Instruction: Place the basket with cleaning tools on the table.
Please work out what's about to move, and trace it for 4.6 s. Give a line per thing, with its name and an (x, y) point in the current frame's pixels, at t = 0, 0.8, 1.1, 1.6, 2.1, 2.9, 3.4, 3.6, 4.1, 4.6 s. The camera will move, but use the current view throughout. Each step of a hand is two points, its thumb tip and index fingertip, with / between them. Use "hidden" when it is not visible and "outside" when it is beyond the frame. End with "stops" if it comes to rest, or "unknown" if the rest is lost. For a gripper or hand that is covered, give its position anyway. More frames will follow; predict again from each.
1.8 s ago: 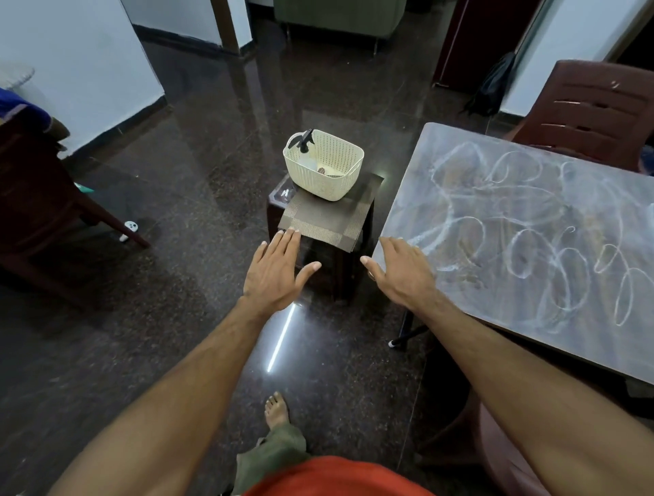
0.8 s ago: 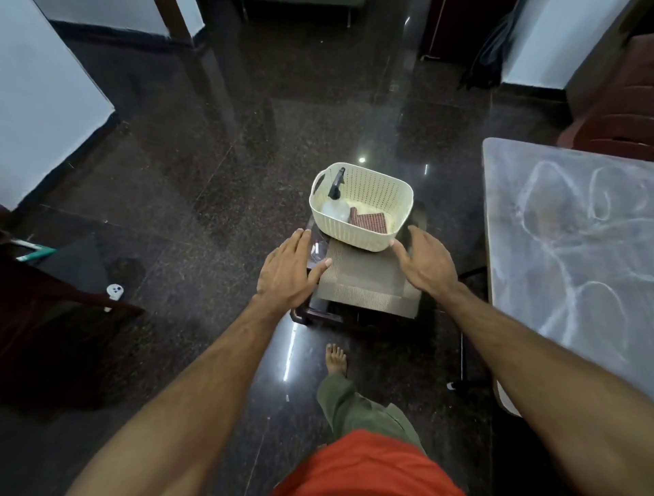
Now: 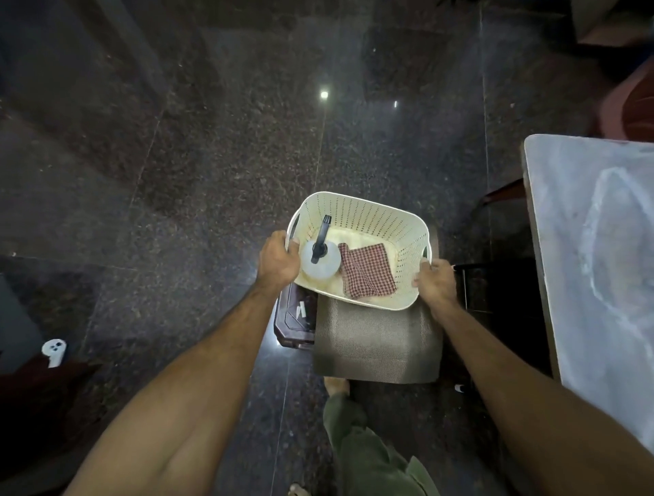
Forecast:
cream plastic basket: (358, 252) (367, 292) (395, 355) (513, 435) outside outside outside outside outside outside
white spray bottle with black trigger: (320, 256) (321, 316) (338, 389) (453, 472) outside outside outside outside outside outside
red checkered cloth: (367, 270) (384, 320) (417, 397) (549, 495) outside outside outside outside outside outside
left hand: (293, 237)/(287, 239) (272, 276)/(289, 287) (280, 337)/(297, 354) (394, 384)/(411, 406) (634, 380)/(650, 408) outside outside outside outside outside
right hand: (424, 261)/(421, 266) (458, 269)/(450, 294) (521, 331)/(505, 362) outside outside outside outside outside outside outside

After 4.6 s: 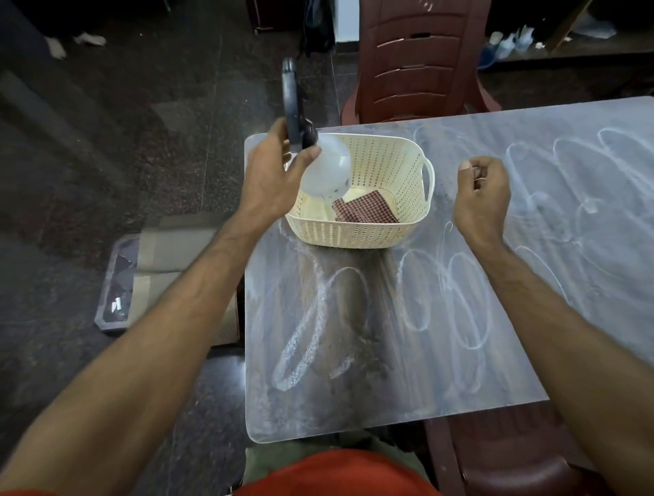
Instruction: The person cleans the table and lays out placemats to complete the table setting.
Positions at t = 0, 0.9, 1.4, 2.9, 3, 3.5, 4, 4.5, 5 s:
white spray bottle with black trigger: (317, 153) (293, 283) (293, 275) (296, 278) stops
red checkered cloth: (365, 209) (365, 209) (353, 213) (382, 177) (386, 183) (394, 244) (382, 293) (402, 295) (404, 295)
left hand: (317, 146)/(310, 130) (294, 284)/(290, 268) (292, 273)/(288, 258) (296, 275)/(289, 259) (298, 275)/(289, 259) (299, 290)/(273, 273) (398, 317)/(376, 304) (406, 319)/(401, 315) (401, 330)/(410, 313)
right hand: (467, 165)/(465, 167) (394, 192)/(393, 197) (349, 206)/(358, 200) (390, 160)/(367, 162) (399, 165)/(376, 166) (399, 225)/(383, 222) (396, 277)/(370, 284) (432, 278)/(390, 290) (451, 281)/(395, 274)

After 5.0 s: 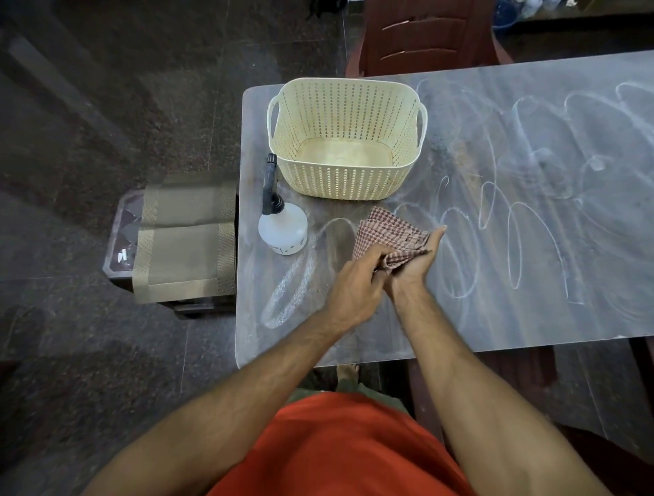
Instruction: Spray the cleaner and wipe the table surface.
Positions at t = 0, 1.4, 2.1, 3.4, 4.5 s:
white spray bottle with black trigger: (281, 219) (283, 220) (268, 246) (172, 370) (206, 320)
red checkered cloth: (389, 239) (409, 241) (406, 239) (403, 315) (405, 321)
left hand: (382, 269)/(391, 252) (301, 211)/(282, 195) (290, 212)/(286, 196) (223, 342)/(217, 337) (265, 309)/(260, 304)
right hand: (437, 226)/(384, 221) (449, 215)/(406, 218) (443, 212)/(402, 214) (444, 307)/(411, 283) (452, 315)/(414, 289)

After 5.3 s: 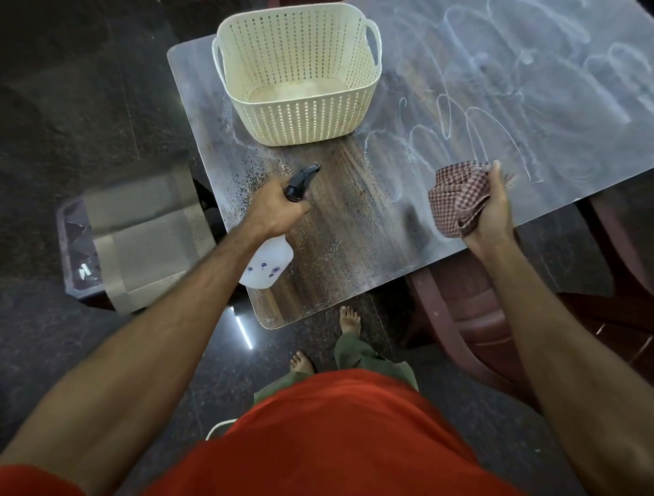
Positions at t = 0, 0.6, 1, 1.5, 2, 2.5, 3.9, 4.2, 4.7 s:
white spray bottle with black trigger: (273, 241) (255, 238) (236, 231) (196, 245) (176, 259) (172, 259) (199, 220) (222, 206) (266, 200)
red checkered cloth: (460, 198) (401, 221) (350, 266) (310, 255) (288, 242) (311, 234) (258, 193) (324, 229) (328, 217)
left hand: (308, 205)/(305, 202) (275, 200)/(280, 187) (253, 189)/(256, 170) (209, 203)/(211, 186) (187, 216)/(187, 202) (183, 215)/(181, 202) (208, 179)/(209, 164) (232, 164)/(234, 151) (287, 158)/(286, 145)
right hand: (495, 162)/(455, 173) (379, 218)/(393, 197) (331, 279)/(336, 245) (284, 266)/(296, 233) (259, 249)/(274, 217) (286, 239)/(299, 208) (230, 215)/(228, 187) (305, 237)/(303, 209) (308, 228)/(309, 204)

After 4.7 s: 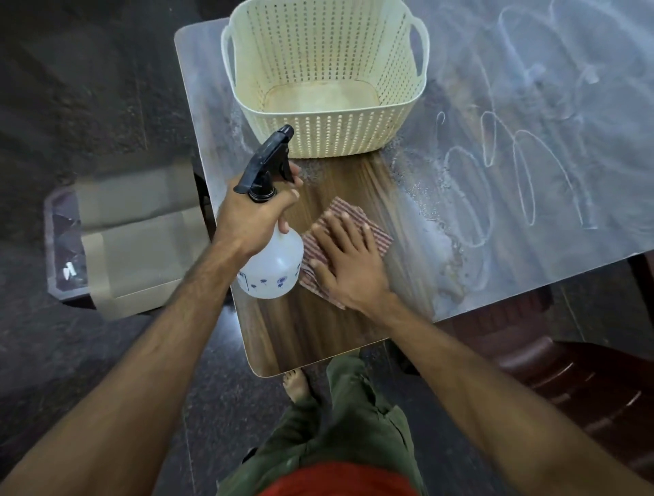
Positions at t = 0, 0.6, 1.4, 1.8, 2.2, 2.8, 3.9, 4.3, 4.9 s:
white spray bottle with black trigger: (269, 239) (314, 217) (357, 195) (364, 198) (360, 229) (354, 256) (423, 222) (428, 219) (447, 201)
red checkered cloth: (341, 248) (377, 229) (460, 200) (421, 190) (480, 232) (475, 274) (468, 280) (505, 229) (523, 197)
left hand: (299, 189)/(299, 173) (342, 171)/(343, 157) (385, 154)/(390, 141) (393, 157)/(399, 144) (396, 190)/(402, 177) (393, 219)/(400, 208) (463, 191)/(481, 176) (468, 189)/(480, 177) (483, 170)/(494, 158)
right hand: (316, 260)/(320, 229) (349, 237)/(355, 208) (436, 198)/(443, 173) (396, 196)/(404, 170) (452, 223)/(470, 202) (448, 263)/(468, 241) (442, 277)/(458, 248) (480, 218)/(499, 200) (497, 186)/(515, 170)

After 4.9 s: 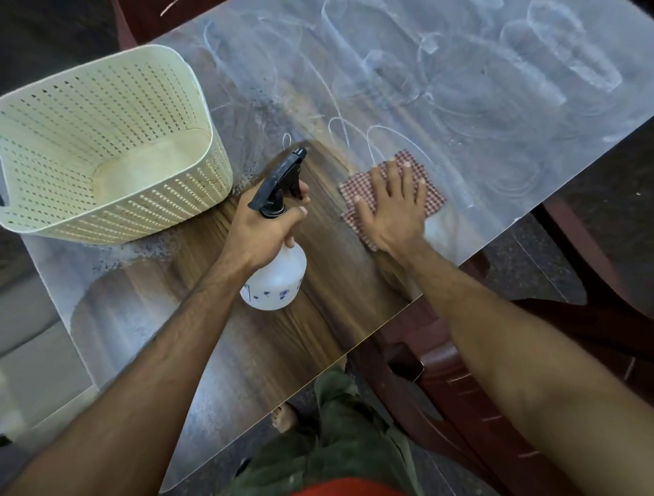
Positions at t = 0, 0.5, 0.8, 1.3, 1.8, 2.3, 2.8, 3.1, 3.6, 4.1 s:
white spray bottle with black trigger: (273, 255) (269, 234) (265, 226) (247, 235) (280, 241) (335, 264) (327, 232) (313, 224) (309, 225) (325, 223)
red checkered cloth: (391, 197) (411, 185) (340, 191) (340, 136) (352, 220) (388, 223) (377, 235) (372, 236) (443, 218) (428, 249)
left hand: (301, 208)/(306, 194) (295, 186)/(299, 169) (290, 178)/(295, 160) (267, 186)/(271, 170) (313, 196)/(319, 183) (404, 240)/(399, 233) (377, 183)/(374, 186) (351, 170)/(351, 173) (346, 176)/(348, 166) (360, 178)/(371, 164)
right hand: (359, 196)/(377, 170) (380, 184)/(397, 159) (311, 200)/(321, 168) (312, 142)/(326, 115) (323, 229)/(327, 197) (350, 241)/(354, 219) (342, 237)/(353, 210) (342, 240)/(355, 208) (416, 212)/(433, 186) (401, 252)/(413, 221)

